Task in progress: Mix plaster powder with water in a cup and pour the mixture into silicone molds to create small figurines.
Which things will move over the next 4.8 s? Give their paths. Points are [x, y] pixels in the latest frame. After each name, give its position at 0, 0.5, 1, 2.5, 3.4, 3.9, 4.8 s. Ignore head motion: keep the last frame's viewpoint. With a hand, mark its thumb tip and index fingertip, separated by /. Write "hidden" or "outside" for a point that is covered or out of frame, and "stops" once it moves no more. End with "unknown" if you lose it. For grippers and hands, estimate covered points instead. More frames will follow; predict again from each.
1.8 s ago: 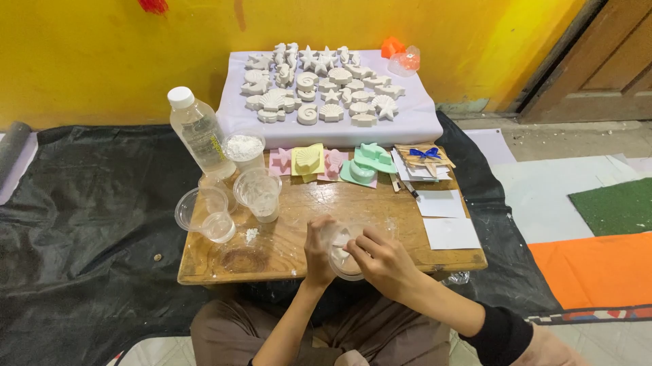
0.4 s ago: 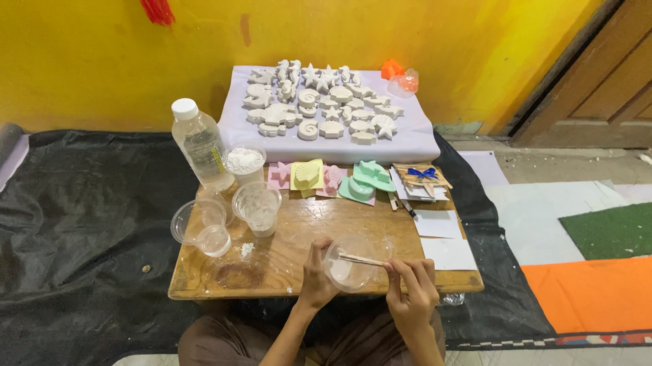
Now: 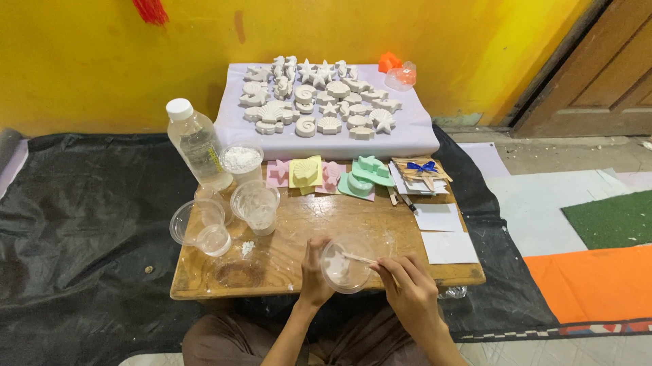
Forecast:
wooden stirring stick: [361, 259] [341, 268] [346, 265] [355, 252] stops
clear plastic cup with some plaster powder: [257, 208] [257, 208] [257, 208] [297, 233] [310, 244] [304, 231] [279, 221]
clear plastic spoon: hidden hidden hidden [301, 254] [332, 250] [359, 225] [384, 252]
left hand: [347, 265]/[330, 240] [347, 261]/[339, 243] [355, 269]/[341, 245] [318, 237]/[284, 218] [327, 244]/[300, 219] [315, 237]/[294, 212] [304, 226]/[266, 204]
right hand: [373, 267]/[378, 264] [349, 265]/[348, 274] [355, 269]/[364, 267] [313, 281]/[312, 256] [356, 245]/[357, 250] [398, 221]/[402, 229] [413, 258]/[416, 260]

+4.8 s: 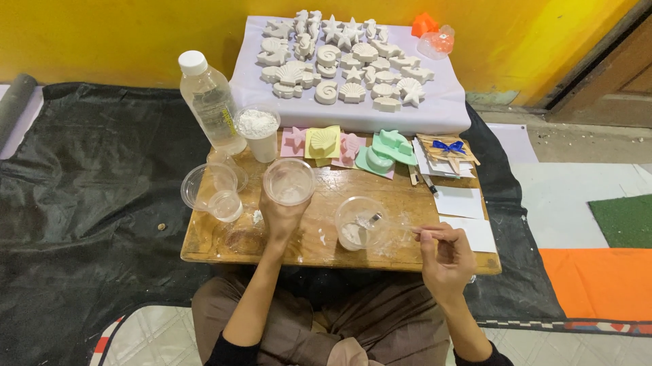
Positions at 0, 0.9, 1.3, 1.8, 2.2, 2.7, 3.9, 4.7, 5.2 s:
clear plastic cup of plaster mixture: [359, 224] [359, 224] [359, 224] [354, 227] [355, 244] [361, 245] [371, 250] stops
wooden stirring stick: [370, 223] [370, 223] [370, 223] [365, 229] [365, 238] [365, 238] [375, 236] [371, 246] [372, 237]
clear plastic cup with some plaster powder: [288, 186] [289, 187] [268, 166] [272, 162] stops
clear plastic spoon: [395, 227] [308, 192] hidden hidden hidden hidden hidden hidden hidden
left hand: [314, 193]/[277, 167] [315, 194]/[278, 170] [298, 178]/[251, 165] [381, 243]/[359, 203] [375, 262]/[363, 220] [373, 258]/[363, 224] [372, 253]/[366, 227] [367, 246]/[364, 225] [373, 251]/[363, 227]
right hand: [426, 236]/[429, 238] [320, 210]/[311, 205] [373, 217]/[373, 207] [372, 221]/[373, 218] [369, 234]/[366, 242] [378, 241]/[367, 249] [372, 243]/[371, 248] [368, 251]/[368, 254] [373, 252]/[371, 251]

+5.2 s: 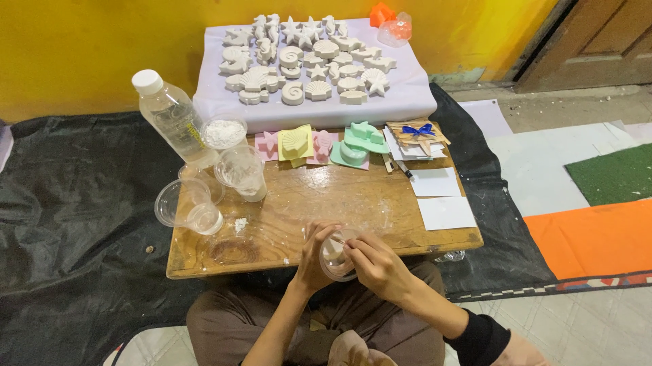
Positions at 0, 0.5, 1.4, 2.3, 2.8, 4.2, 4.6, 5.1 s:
right hand: [350, 252]/[349, 250] [347, 257]/[347, 259] [343, 251]/[342, 255] [345, 257]/[344, 256] [346, 246]/[341, 249] [350, 246]/[350, 250] [341, 242]/[337, 245] [338, 244]/[338, 249]

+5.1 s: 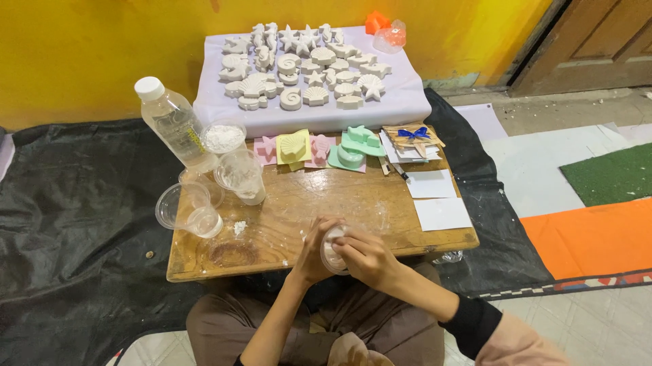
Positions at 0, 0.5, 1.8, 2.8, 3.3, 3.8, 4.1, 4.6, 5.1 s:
clear plastic cup of plaster mixture: [337, 250] [344, 248] [337, 249] [335, 251] [351, 247] [343, 251] [341, 252] [342, 251] [348, 248]
right hand: [335, 245]/[335, 250] [346, 250]/[349, 259] [339, 241]/[335, 244] [343, 255]/[339, 254] [363, 244]/[361, 257] [344, 241]/[353, 249] [352, 241]/[347, 250] [352, 241]/[352, 251] [361, 240]/[357, 244]

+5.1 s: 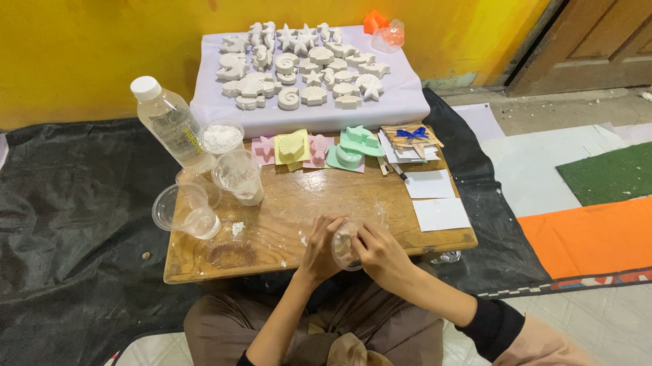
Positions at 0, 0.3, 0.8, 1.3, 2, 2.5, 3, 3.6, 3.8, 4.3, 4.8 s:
left hand: [354, 240]/[348, 221] [357, 241]/[349, 217] [356, 242]/[348, 220] [356, 243]/[350, 221] [353, 241]/[337, 218] [348, 241]/[330, 224] [344, 237]/[338, 225] [330, 270]/[363, 224] [338, 271]/[344, 215] [361, 261]/[352, 228] [359, 258]/[354, 229]
right hand: [359, 239]/[356, 242] [345, 234]/[342, 240] [346, 235]/[344, 244] [349, 236]/[347, 244] [366, 239]/[356, 248] [369, 247]/[355, 243] [337, 243]/[340, 244] [353, 241]/[351, 247] [350, 239]/[348, 245] [344, 243]/[342, 246] [340, 252]/[342, 252]

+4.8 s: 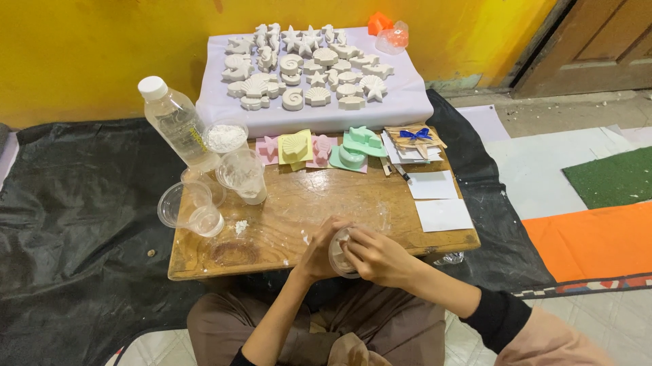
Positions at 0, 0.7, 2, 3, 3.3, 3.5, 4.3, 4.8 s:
clear plastic cup of plaster mixture: [344, 253] [355, 250] [354, 248] [357, 244] [354, 246] [353, 242] [325, 226] [321, 229]
left hand: [360, 255]/[355, 227] [354, 245]/[360, 225] [364, 247]/[358, 223] [362, 243]/[357, 222] [357, 240]/[355, 220] [354, 242]/[351, 219] [334, 204]/[317, 196] [338, 216]/[316, 201]
right hand: [342, 250]/[343, 250] [359, 246]/[367, 249] [350, 235]/[351, 233] [356, 245]/[357, 247] [359, 234]/[358, 236] [357, 242]/[359, 246] [337, 219]/[335, 213] [327, 213]/[322, 212]

